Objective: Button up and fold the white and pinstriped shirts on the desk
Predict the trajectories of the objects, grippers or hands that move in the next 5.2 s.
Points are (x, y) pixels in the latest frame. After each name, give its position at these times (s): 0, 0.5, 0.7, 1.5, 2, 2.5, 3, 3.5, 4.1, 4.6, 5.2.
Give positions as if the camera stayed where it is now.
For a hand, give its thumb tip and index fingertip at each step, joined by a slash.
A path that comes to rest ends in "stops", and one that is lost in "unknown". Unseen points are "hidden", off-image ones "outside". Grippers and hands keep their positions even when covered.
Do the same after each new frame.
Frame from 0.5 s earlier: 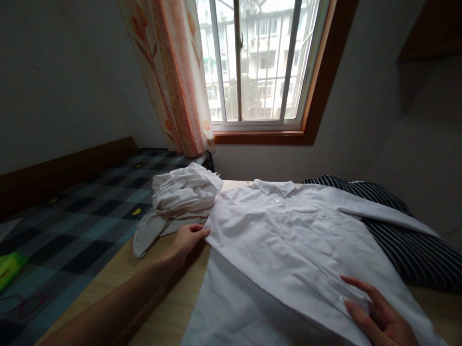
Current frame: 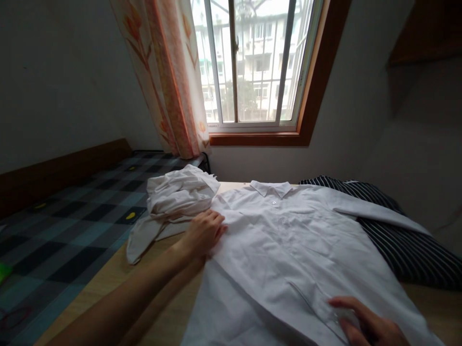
white collared button-up shirt: (292, 252) (291, 250) (286, 250) (286, 251) (289, 252) (291, 251) (290, 249) (285, 242) (285, 244) (287, 243) (288, 239)
left hand: (225, 226)/(223, 227) (242, 218)/(235, 201) (250, 215)/(245, 200) (269, 202)/(288, 212) (299, 261)/(294, 241) (293, 165)/(297, 165) (309, 201)/(305, 199) (310, 281)/(311, 275) (279, 251)/(277, 258) (348, 187)/(334, 190) (330, 171)/(327, 173)

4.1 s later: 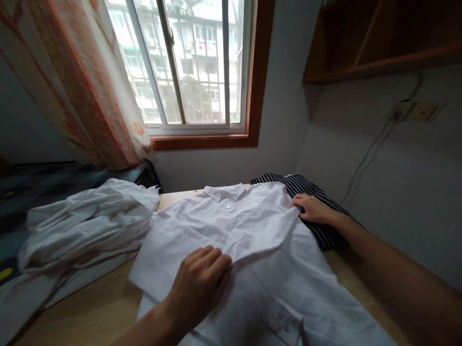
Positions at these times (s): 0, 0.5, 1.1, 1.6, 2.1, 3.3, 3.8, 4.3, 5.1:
white collared button-up shirt: (238, 256) (243, 251) (244, 247) (243, 260) (244, 266) (241, 257) (243, 265) (245, 273) (250, 279)
left hand: (227, 270)/(226, 280) (286, 185)/(277, 189) (271, 173)/(270, 174) (214, 284)/(211, 263) (218, 291)/(217, 274) (244, 323)/(239, 261) (207, 271)/(208, 245) (182, 218)/(175, 212) unknown
right hand: (302, 213)/(292, 210) (304, 203)/(302, 206) (310, 210)/(308, 211) (293, 207)/(297, 209) (296, 206)/(297, 209) (271, 205)/(273, 193) (253, 225)/(250, 215) outside outside

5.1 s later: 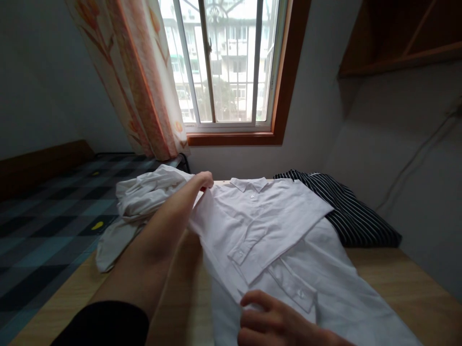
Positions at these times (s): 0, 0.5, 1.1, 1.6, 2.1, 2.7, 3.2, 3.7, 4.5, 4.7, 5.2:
white collared button-up shirt: (271, 246) (282, 247) (279, 243) (276, 236) (272, 232) (273, 230) (276, 238) (276, 239) (265, 238) (259, 239) (258, 240)

